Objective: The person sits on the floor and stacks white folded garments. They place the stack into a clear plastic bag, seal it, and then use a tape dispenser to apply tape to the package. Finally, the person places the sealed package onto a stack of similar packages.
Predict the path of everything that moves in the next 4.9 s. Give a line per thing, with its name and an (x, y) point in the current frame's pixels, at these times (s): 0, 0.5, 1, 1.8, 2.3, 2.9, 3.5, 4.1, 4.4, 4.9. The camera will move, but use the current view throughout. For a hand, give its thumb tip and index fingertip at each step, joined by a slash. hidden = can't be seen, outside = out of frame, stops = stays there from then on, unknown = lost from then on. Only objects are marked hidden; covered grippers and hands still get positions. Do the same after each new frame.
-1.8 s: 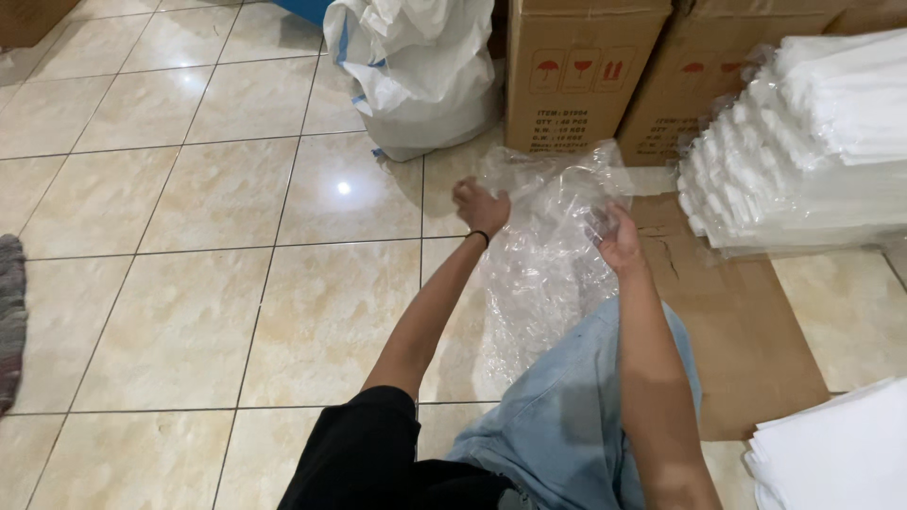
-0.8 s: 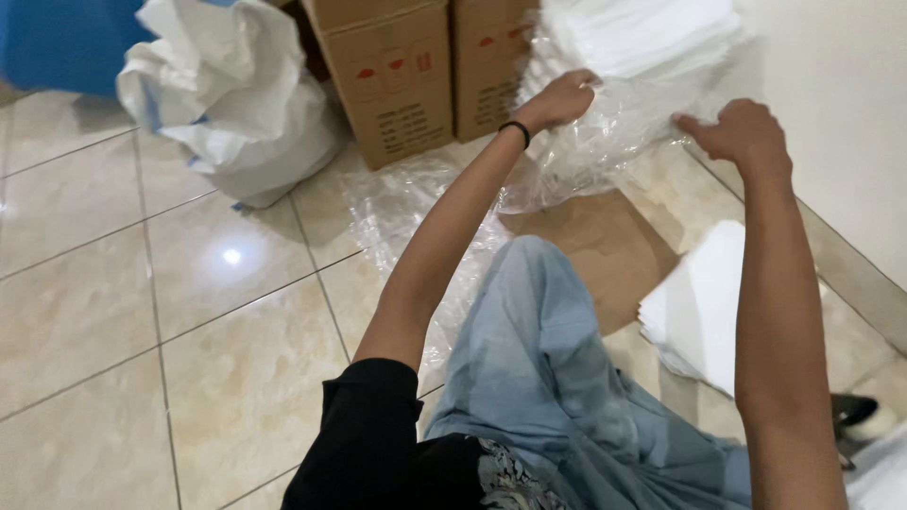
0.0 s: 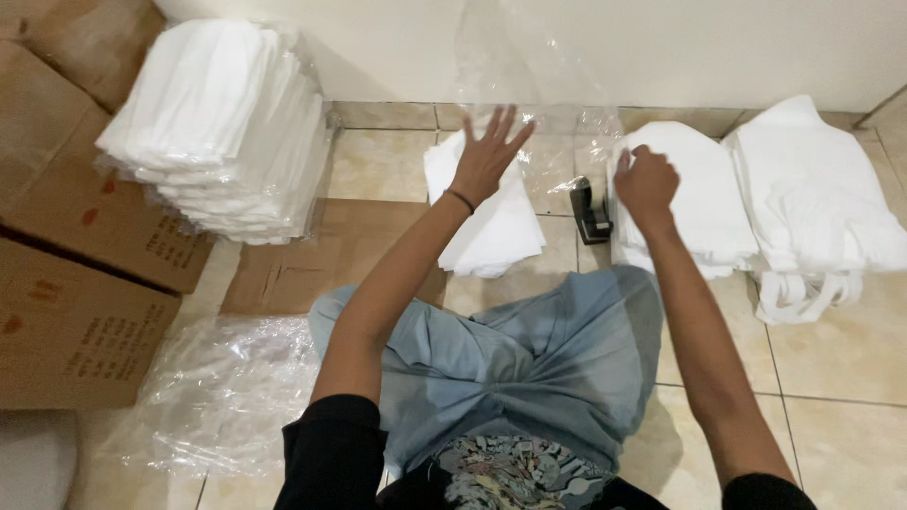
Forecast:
clear plastic bag: (539, 99) (490, 174) (481, 181) (469, 184) (483, 200) (457, 224) (464, 253) (459, 240) (450, 190) (426, 185)
left hand: (488, 173)/(531, 125) (425, 222)/(426, 222) (435, 266)/(432, 258) (435, 241)/(434, 244) (438, 281)/(437, 270) (478, 318)/(477, 316) (382, 151)/(368, 156) (368, 156)/(365, 162) (350, 149)/(335, 153) (389, 174)/(366, 160)
right hand: (627, 156)/(636, 159) (561, 221)/(561, 219) (551, 250)/(561, 233) (459, 253)/(455, 228) (500, 236)/(513, 220) (418, 184)/(445, 153) (398, 194)/(417, 150) (394, 199)/(409, 137) (416, 176)/(444, 112) (435, 229)/(465, 184)

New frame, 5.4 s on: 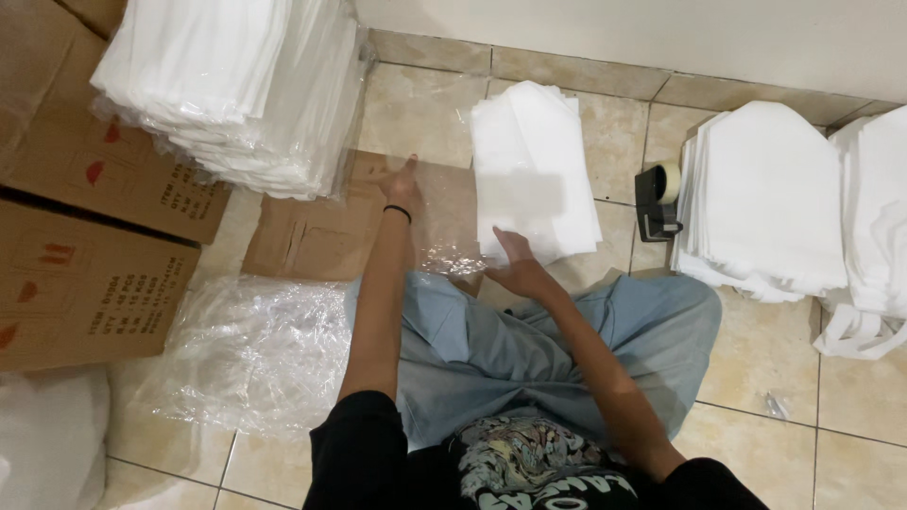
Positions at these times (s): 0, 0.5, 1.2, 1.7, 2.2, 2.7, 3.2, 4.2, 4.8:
clear plastic bag: (442, 177) (437, 177) (419, 173) (417, 168) (412, 176) stops
stack of white folded garments: (533, 173) (533, 173) (533, 173) (533, 173) (533, 173) (533, 176) (534, 176) (542, 184) (564, 195)
left hand: (413, 148)/(380, 165) (409, 200)/(405, 205) (365, 171)/(372, 166) (496, 232)/(498, 211) (416, 250)/(406, 221) (506, 221)/(507, 210) (494, 214)/(477, 202) (508, 196)/(494, 190) (531, 207)/(518, 204)
right hand: (483, 273)/(495, 228) (529, 213)/(558, 197) (533, 246)/(533, 235) (548, 244)/(546, 231) (591, 222)/(596, 211) (584, 189)/(596, 195) (571, 191)/(582, 194) (578, 198)/(589, 205) (599, 213)/(621, 219)

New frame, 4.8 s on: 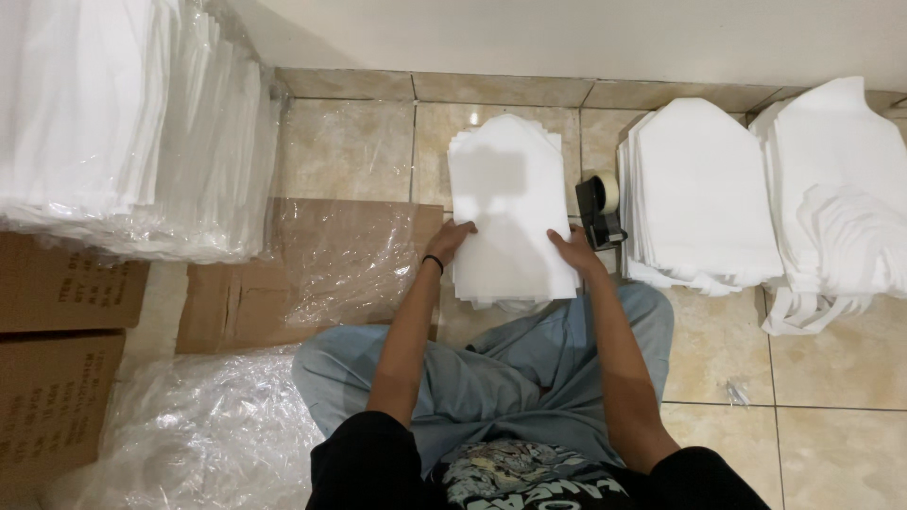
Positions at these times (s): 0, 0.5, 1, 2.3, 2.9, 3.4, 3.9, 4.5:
stack of white folded garments: (510, 213) (513, 210) (516, 204) (497, 211) (493, 209) (482, 211) (489, 168) (486, 150)
left hand: (478, 231)/(466, 226) (484, 227)/(471, 224) (508, 221)/(471, 209) (473, 236)/(451, 214) (471, 251)/(437, 221) (450, 247)/(429, 214) (483, 197)/(454, 186) (494, 200)/(456, 173)
right hand: (547, 228)/(570, 227) (500, 187)/(512, 164) (508, 178)/(515, 163) (518, 227)/(546, 210) (522, 247)/(532, 216) (506, 240)/(518, 214) (480, 190)/(509, 167) (474, 183)/(488, 158)

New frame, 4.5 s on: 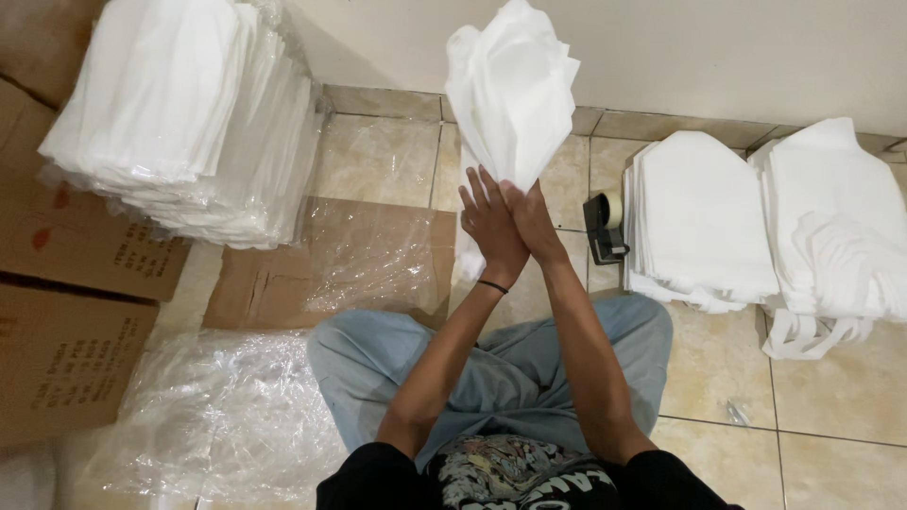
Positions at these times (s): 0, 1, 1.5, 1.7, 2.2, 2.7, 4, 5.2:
stack of white folded garments: (510, 149) (548, 155) (504, 211) (508, 181) (519, 142) (583, 119) (560, 118) (507, 217)
left hand: (514, 197)/(482, 170) (534, 191)/(512, 135) (538, 146)/(531, 63) (394, 62)/(355, 52) (380, 129)/(406, 118) (540, 242)/(509, 158) (497, 100)/(468, 60) (385, 284)/(386, 279)
right hand: (498, 172)/(511, 156) (533, 164)/(537, 146) (507, 225)/(509, 197) (499, 210)/(525, 180) (530, 183)/(551, 138) (593, 108)/(573, 100) (584, 116)/(590, 80) (518, 201)/(519, 169)

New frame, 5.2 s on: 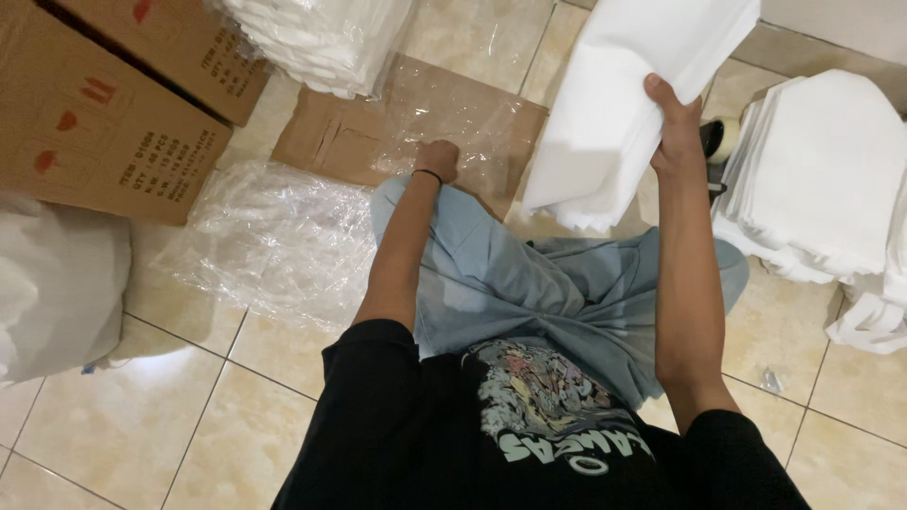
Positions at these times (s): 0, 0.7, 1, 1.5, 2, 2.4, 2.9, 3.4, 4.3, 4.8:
clear plastic bag: (461, 92) (481, 80) (518, 80) (518, 63) (550, 70) (578, 101) (593, 96) (595, 99) (613, 104) (610, 110)
stack of white folded garments: (624, 99) (631, 89) (689, 104) (659, 171) (621, 162) (580, 113) (595, 92) (585, 83) (606, 106) (604, 113)
left hand: (448, 168)/(450, 163) (505, 152)/(505, 155) (572, 99)/(567, 104) (594, 5)/outside (643, 79)/(629, 80) (700, 249)/(666, 240) (469, 42)/(478, 57) (512, 70)/(544, 70) (565, 119)/(542, 118) (575, 127)/(541, 124)
right hand: (649, 77)/(656, 45) (640, 86)/(651, 63) (677, 107)/(713, 88) (639, 196)/(680, 161) (597, 172)/(640, 140) (566, 131)/(613, 98) (576, 93)/(620, 65) (565, 75)/(623, 58) (576, 74)/(653, 65) (587, 95)/(623, 84)

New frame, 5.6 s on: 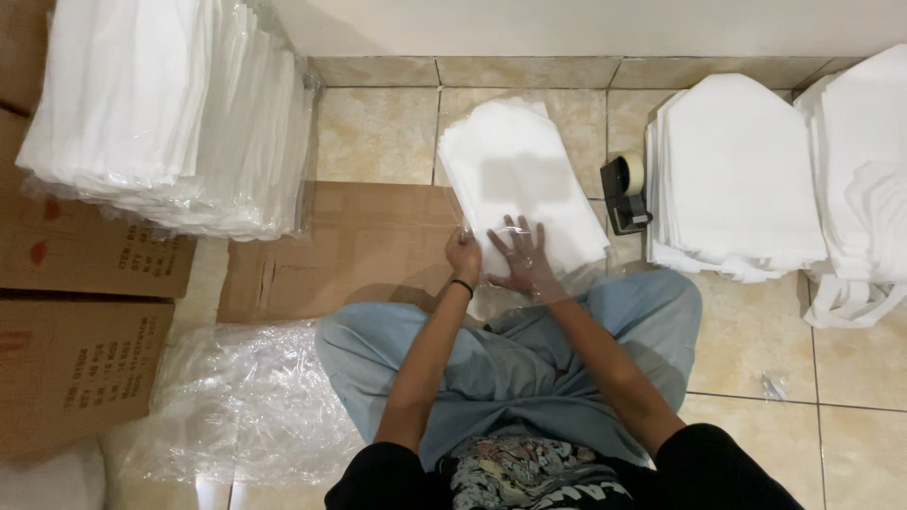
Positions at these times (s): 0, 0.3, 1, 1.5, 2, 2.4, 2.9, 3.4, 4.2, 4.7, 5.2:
clear plastic bag: (522, 198) (506, 193) (515, 197) (515, 194) (516, 187) (518, 188) (518, 185) (516, 181) stops
stack of white folded garments: (520, 190) (506, 183) (516, 184) (515, 182) (516, 178) (517, 179) (517, 176) (517, 172) stops
left hand: (468, 229)/(465, 224) (428, 223)/(428, 211) (432, 236)/(422, 224) (497, 292)/(500, 280) (496, 293)/(509, 270) (510, 294)/(516, 277) (509, 278)/(514, 261) (522, 293)/(515, 261) (519, 298)/(507, 256) (515, 300)/(514, 259) (498, 297)/(507, 262)
right hand: (489, 278)/(488, 231) (452, 269)/(465, 219) (472, 286)/(460, 251) (527, 270)/(527, 258) (537, 287)/(532, 282) (538, 287)/(536, 278) (534, 285)/(532, 265) (535, 283)/(532, 258) (530, 289)/(530, 255) (534, 286)/(542, 245) (561, 277)/(558, 263)

